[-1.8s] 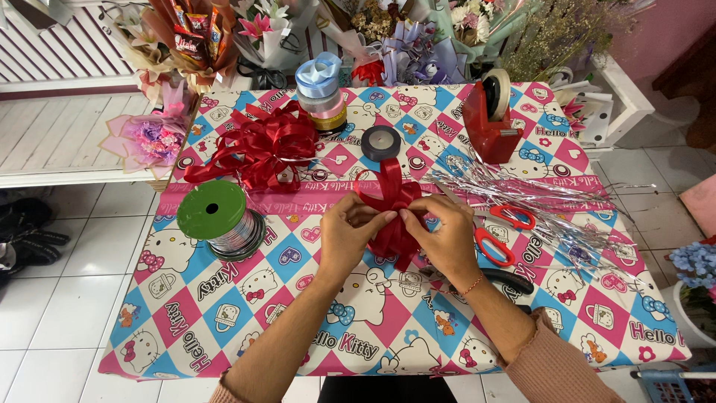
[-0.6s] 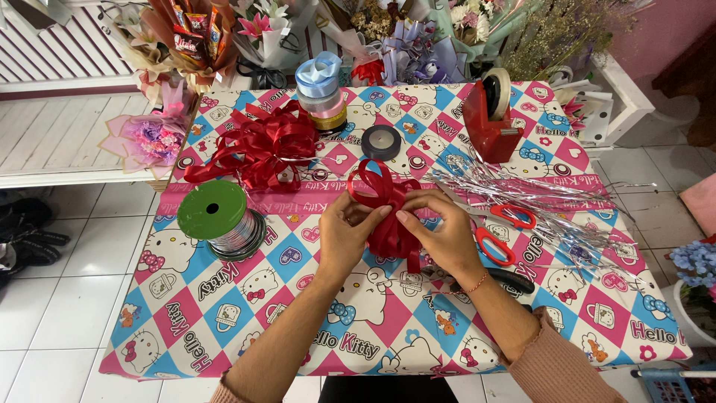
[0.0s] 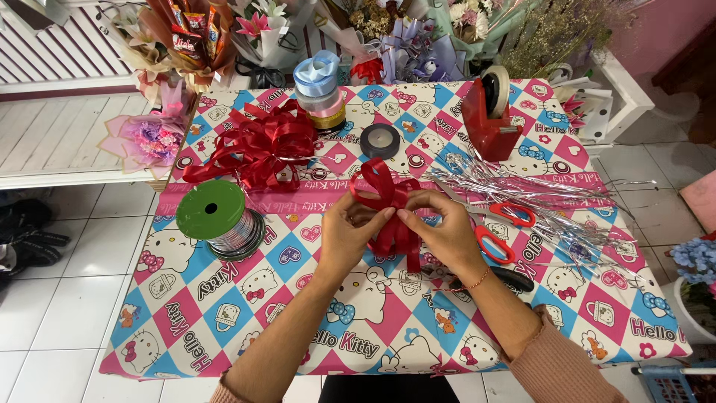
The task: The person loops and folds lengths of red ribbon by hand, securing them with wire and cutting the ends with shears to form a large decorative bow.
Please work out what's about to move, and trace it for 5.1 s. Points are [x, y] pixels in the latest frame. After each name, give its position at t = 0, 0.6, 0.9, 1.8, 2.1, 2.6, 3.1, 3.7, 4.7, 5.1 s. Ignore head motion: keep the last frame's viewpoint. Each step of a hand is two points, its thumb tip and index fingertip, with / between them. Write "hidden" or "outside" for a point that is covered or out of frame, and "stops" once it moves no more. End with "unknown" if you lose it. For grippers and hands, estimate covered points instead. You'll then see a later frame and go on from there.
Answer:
left hand: [394, 209]/[377, 193] [391, 213]/[377, 197] [394, 212]/[381, 198] [389, 209]/[377, 196] [390, 210]/[379, 195] [395, 211]/[381, 195] [394, 210]/[382, 195] [391, 214]/[379, 197] [390, 216]/[363, 182] [391, 217]/[364, 182]

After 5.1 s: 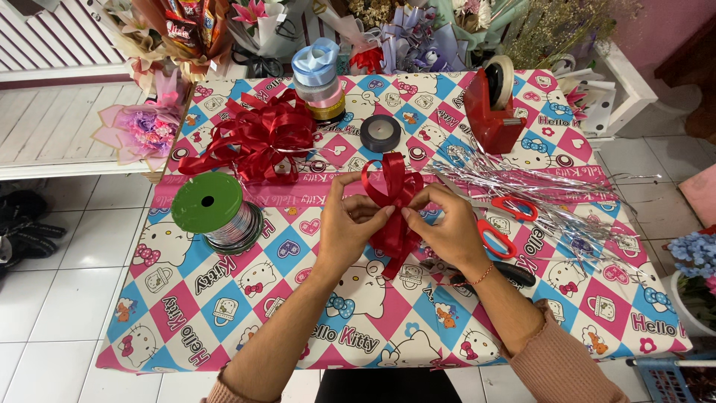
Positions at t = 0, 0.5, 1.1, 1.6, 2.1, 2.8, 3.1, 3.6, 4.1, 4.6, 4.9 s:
red ribbon bow: [397, 207] [398, 206] [401, 209] [404, 206] [400, 206] [404, 205] [404, 202] [399, 202] [393, 208] [408, 224] [403, 218]
left hand: [392, 210]/[364, 174] [397, 216]/[368, 170] [404, 218]/[371, 173] [400, 218]/[355, 169] [392, 216]/[360, 169] [395, 215]/[357, 166] [395, 217]/[358, 169] [387, 208]/[343, 152] [383, 211]/[346, 151] [396, 229]/[410, 202] [385, 218]/[398, 184]
right hand: [405, 211]/[407, 211] [408, 211]/[407, 213] [407, 218]/[414, 219] [412, 211]/[418, 214] [403, 210]/[407, 217] [404, 209]/[411, 213] [407, 207]/[409, 212] [418, 199]/[390, 204] [416, 202]/[421, 222] [408, 213]/[411, 226] [538, 157]/[526, 150]

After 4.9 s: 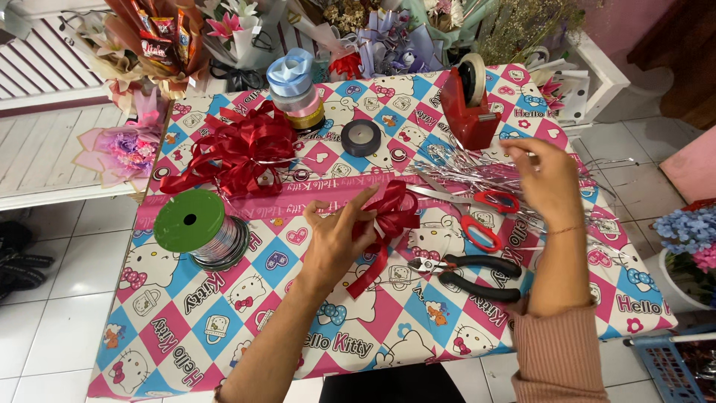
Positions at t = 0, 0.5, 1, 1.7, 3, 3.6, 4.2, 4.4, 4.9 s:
red ribbon bow: [385, 219] [379, 217] [382, 219] [384, 223] [384, 219] [379, 219] [391, 229] [393, 242] [359, 198]
silver wire twist tie: hidden hidden hidden [546, 168] [401, 180] [328, 211] [380, 190] [386, 209] [344, 245]
left hand: [368, 222]/[377, 187] [369, 223]/[361, 186] [374, 226]/[369, 191] [380, 227]/[375, 191] [372, 224]/[368, 177] [368, 218]/[360, 210] [373, 227]/[389, 188] [385, 241]/[391, 184] [336, 197]/[273, 153]
right hand: [512, 149]/[500, 143] [518, 168]/[516, 169] [550, 168]/[548, 173] [561, 165]/[559, 166] [408, 181]/[405, 176] [374, 222]/[367, 221] [393, 209]/[391, 203] [395, 206]/[393, 201] [374, 276]/[374, 278]

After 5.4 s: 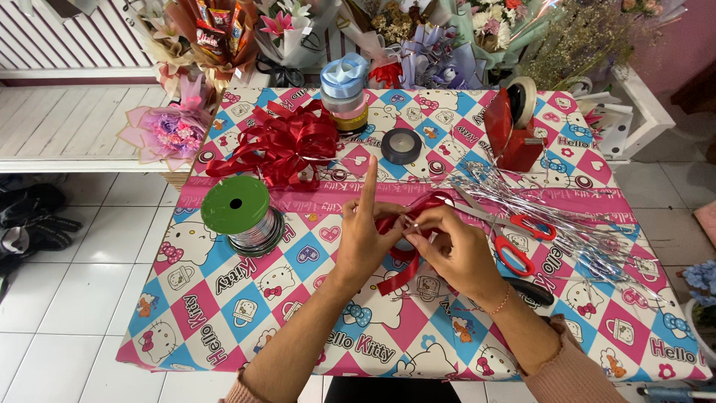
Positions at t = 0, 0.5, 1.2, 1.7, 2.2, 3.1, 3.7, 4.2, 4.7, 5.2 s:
red ribbon bow: [412, 226] [415, 220] [406, 210] [411, 215] [416, 221] [413, 229] [412, 230] [418, 240] [424, 243] [425, 292]
silver wire twist tie: [411, 227] [406, 222] [390, 211] [397, 215] [403, 223] [410, 233] [414, 239] [430, 247] hidden hidden
left hand: [402, 223]/[372, 160] [401, 223]/[362, 153] [390, 213]/[342, 157] [401, 223]/[366, 168] [405, 227]/[376, 171] [405, 238]/[398, 185] [409, 232]/[403, 186] [423, 239]/[410, 179] [429, 255]/[404, 172] [440, 316]/[512, 348]
right hand: [414, 236]/[415, 223] [412, 231]/[409, 219] [420, 227]/[426, 222] [421, 226]/[420, 210] [414, 234]/[412, 220] [424, 231]/[423, 231] [425, 240]/[419, 240] [433, 246]/[432, 238] [440, 252]/[435, 255] [437, 297]/[448, 297]

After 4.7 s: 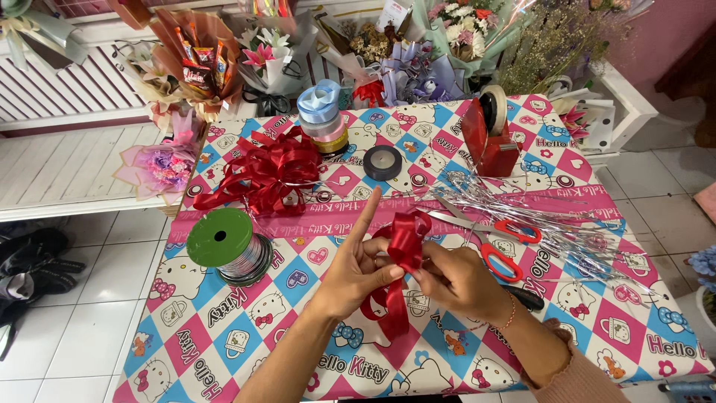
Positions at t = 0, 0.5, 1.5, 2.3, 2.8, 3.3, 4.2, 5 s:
red ribbon bow: [401, 260] [407, 308] [395, 242] [401, 274] [407, 255] [380, 250] [385, 257] [359, 238]
silver wire twist tie: hidden hidden hidden hidden hidden hidden [412, 263] [393, 231]
left hand: [405, 271]/[377, 192] [422, 332]/[490, 360] [380, 251]/[385, 264] [393, 263]/[384, 257] [394, 257]/[395, 238] [359, 251]/[375, 232] [386, 258]/[388, 247] [350, 238]/[355, 232]
right hand: [417, 267]/[413, 270] [421, 312]/[431, 311] [408, 261]/[400, 259] [407, 269]/[389, 249] [411, 254]/[404, 246] [419, 246]/[418, 243] [415, 274]/[400, 249] [417, 257]/[391, 219]

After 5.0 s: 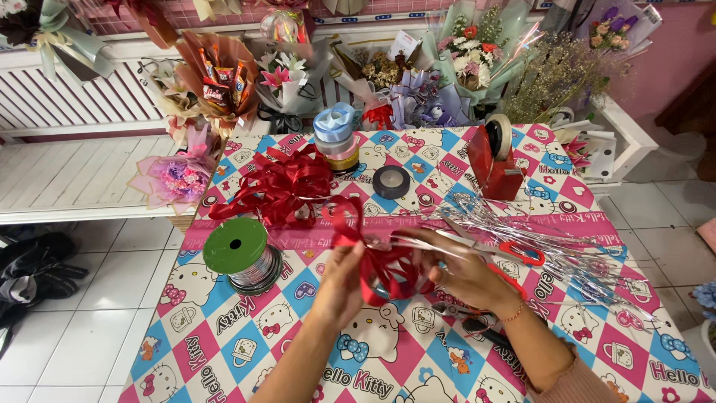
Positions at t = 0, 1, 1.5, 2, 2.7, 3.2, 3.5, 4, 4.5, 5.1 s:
red ribbon bow: [370, 250] [413, 271] [415, 274] [412, 273] [393, 253] [406, 245] [403, 253] [411, 252] stops
silver wire twist tie: [403, 244] [439, 225] [445, 243] [442, 248] hidden hidden hidden hidden hidden hidden
left hand: [361, 249]/[365, 245] [405, 272]/[362, 239] [408, 274]/[355, 226] [411, 281]/[351, 221] [389, 252]/[343, 208] [394, 257]/[367, 217] [376, 244]/[379, 232] [392, 266]/[373, 214] [381, 243]/[375, 234] [395, 247]/[389, 242]
right hand: [427, 269]/[401, 233] [433, 256]/[437, 231] [434, 246]/[420, 248] [428, 253]/[418, 251] [416, 272]/[412, 279] [437, 235]/[428, 240] [426, 250]/[423, 258] [444, 239]/[436, 237] [434, 252]/[439, 207] [407, 260]/[411, 253]

